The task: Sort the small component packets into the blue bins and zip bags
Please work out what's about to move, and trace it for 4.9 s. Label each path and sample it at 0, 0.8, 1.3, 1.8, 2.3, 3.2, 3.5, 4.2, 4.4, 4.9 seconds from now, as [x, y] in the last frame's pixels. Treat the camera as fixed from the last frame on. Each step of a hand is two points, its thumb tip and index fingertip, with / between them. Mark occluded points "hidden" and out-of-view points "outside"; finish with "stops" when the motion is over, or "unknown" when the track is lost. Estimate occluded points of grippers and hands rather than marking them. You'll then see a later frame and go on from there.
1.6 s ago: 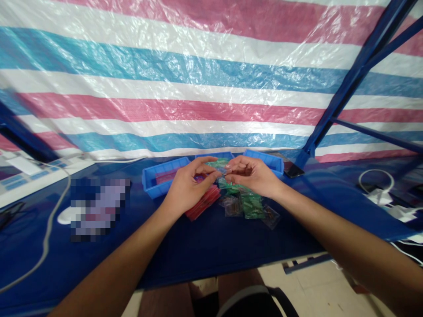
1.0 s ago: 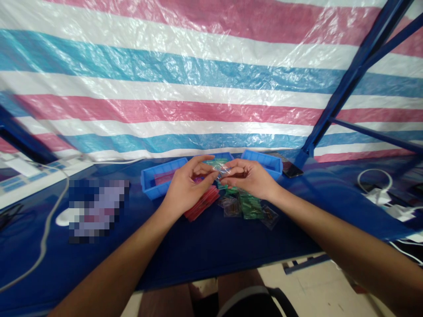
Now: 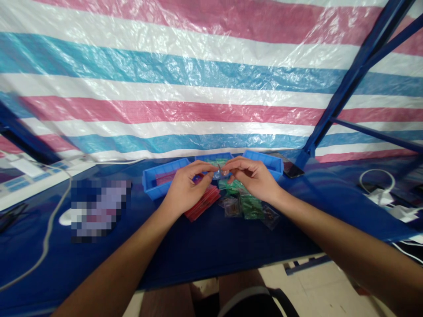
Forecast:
small clear component packet: [220, 173] [242, 157] hidden hidden hidden hidden hidden hidden hidden hidden
pink zip bag with components: [202, 196] [202, 196] [202, 196] [198, 197] [213, 177] [222, 172] [224, 165] [216, 161] [220, 164] [217, 169]
left hand: [215, 175]/[220, 173] [217, 173]/[216, 165] [203, 170]/[206, 151] [194, 169]/[194, 141] [211, 172]/[215, 169] [219, 173]/[215, 169] [214, 170]/[209, 159] [215, 171]/[214, 164] [219, 175]/[216, 164] [214, 170]/[204, 148]
right hand: [232, 173]/[224, 173] [243, 158]/[240, 156] [235, 172]/[228, 169] [217, 205]/[200, 205] [224, 180]/[216, 181] [230, 167]/[233, 155] [228, 167]/[234, 165] [231, 164]/[232, 153] [225, 171]/[228, 168] [224, 176]/[224, 165]

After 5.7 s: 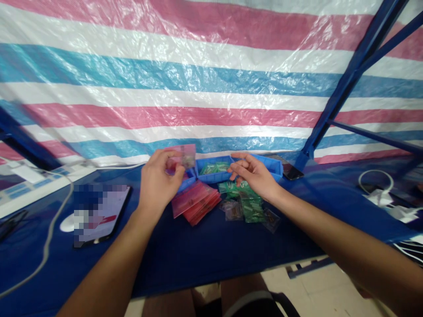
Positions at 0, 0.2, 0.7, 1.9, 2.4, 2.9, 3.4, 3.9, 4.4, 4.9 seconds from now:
pink zip bag with components: [182, 158] [170, 159] [177, 172] hidden [168, 182] stops
green component packet: [228, 188] [228, 188] [228, 188] [230, 189] [223, 175] [221, 172] [226, 172] [222, 171] [226, 179] [222, 172]
left hand: [183, 166]/[183, 158] [169, 165]/[168, 157] [172, 168]/[171, 169] [190, 169]/[184, 179] [221, 186]/[221, 174] [220, 181]/[218, 164] [224, 187]/[221, 166] [220, 180]/[223, 180] [226, 191]/[225, 174] [219, 180]/[216, 161]
right hand: [232, 167]/[232, 158] [230, 170]/[230, 161] [229, 171]/[230, 163] [226, 196]/[221, 188] [229, 177]/[227, 169] [225, 179]/[227, 176] [225, 182]/[226, 166] [227, 173]/[224, 175] [229, 172]/[226, 167] [226, 179]/[224, 170]

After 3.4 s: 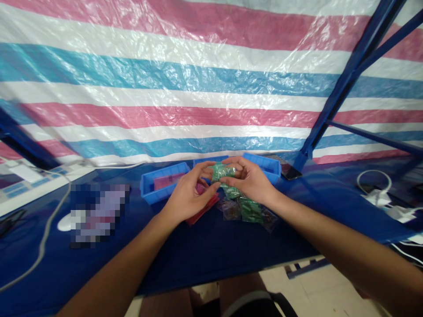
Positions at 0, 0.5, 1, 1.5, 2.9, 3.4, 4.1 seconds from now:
left hand: [221, 187]/[218, 165] [217, 180]/[220, 180] [222, 191]/[222, 174] [215, 180]/[213, 160] [220, 186]/[223, 174] [216, 179]/[214, 162] [217, 180]/[215, 162]
right hand: [222, 182]/[223, 166] [223, 172]/[221, 174] [225, 171]/[223, 166] [223, 178]/[221, 170] [227, 168]/[223, 170] [223, 175]/[232, 180] [224, 176]/[223, 170]

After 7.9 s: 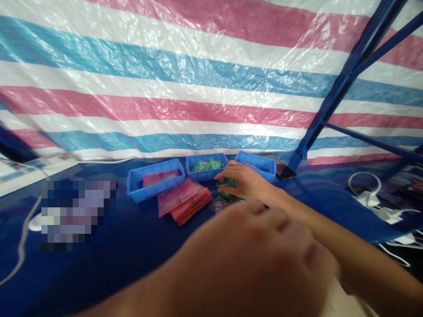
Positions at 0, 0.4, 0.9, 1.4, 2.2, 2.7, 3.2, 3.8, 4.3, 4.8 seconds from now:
green component packet: [227, 184] [221, 171] [211, 161] [217, 162] [217, 161] [211, 163] [213, 163] [207, 166] hidden hidden
small clear component packet: hidden hidden hidden hidden hidden hidden hidden hidden [224, 194] [221, 178]
left hand: [280, 312]/[288, 301] [215, 177]/[217, 159] [202, 166]/[209, 159] [207, 172]/[215, 162] [205, 157]/[207, 149] [200, 154]/[203, 154] [204, 173]/[212, 155] [189, 165]/[201, 159] [212, 180]/[219, 178] [211, 180]/[221, 174]
right hand: [220, 190]/[215, 183] [222, 166]/[223, 159] [210, 154]/[208, 152] [219, 160]/[221, 152] [216, 165]/[218, 161] [213, 168]/[221, 160] [214, 165]/[222, 150] [219, 160]/[219, 156] [223, 198]/[228, 189] [226, 176]/[223, 176]

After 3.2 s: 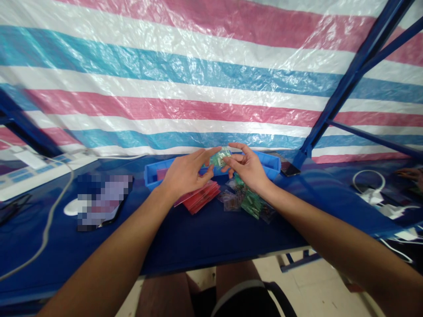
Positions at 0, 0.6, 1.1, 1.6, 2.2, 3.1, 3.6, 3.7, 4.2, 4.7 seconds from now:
small clear component packet: hidden hidden [231, 188] [228, 172] [221, 166] [221, 162] [221, 166] [223, 162] [253, 142] hidden
left hand: [212, 168]/[220, 151] [198, 160]/[209, 155] [220, 174]/[226, 173] [219, 174]/[228, 169] [216, 170]/[224, 166] [220, 168]/[223, 152] [218, 172]/[223, 148] [218, 169]/[223, 148] [216, 167]/[220, 165] [211, 163]/[217, 149]
right hand: [223, 160]/[229, 147] [227, 155]/[226, 152] [230, 191]/[234, 183] [233, 170]/[230, 170] [223, 168]/[226, 157] [224, 166]/[224, 161] [227, 170]/[222, 165] [232, 166]/[225, 164] [255, 145]/[250, 138] [226, 175]/[222, 174]

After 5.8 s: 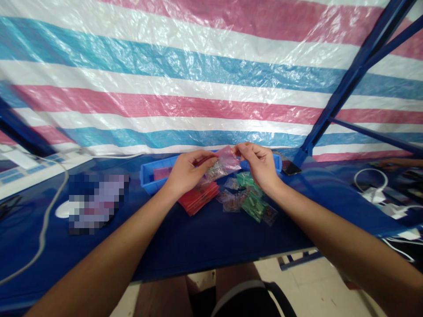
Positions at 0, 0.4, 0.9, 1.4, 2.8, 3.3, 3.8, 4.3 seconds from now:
pink zip bag with components: [223, 164] [222, 160] [227, 155] [216, 167] [219, 154] [188, 137] [170, 166] [177, 168]
left hand: [219, 161]/[218, 159] [219, 160]/[214, 154] [214, 155]/[210, 147] [208, 160]/[210, 150] [217, 155]/[211, 144] [185, 134]/[179, 128] [175, 157]/[167, 151] [180, 145]/[179, 147]
right hand: [240, 146]/[240, 158] [228, 157]/[234, 153] [229, 156]/[236, 156] [221, 165]/[223, 164] [227, 154]/[227, 148] [227, 153]/[225, 152] [225, 156]/[224, 154] [220, 172]/[218, 167]

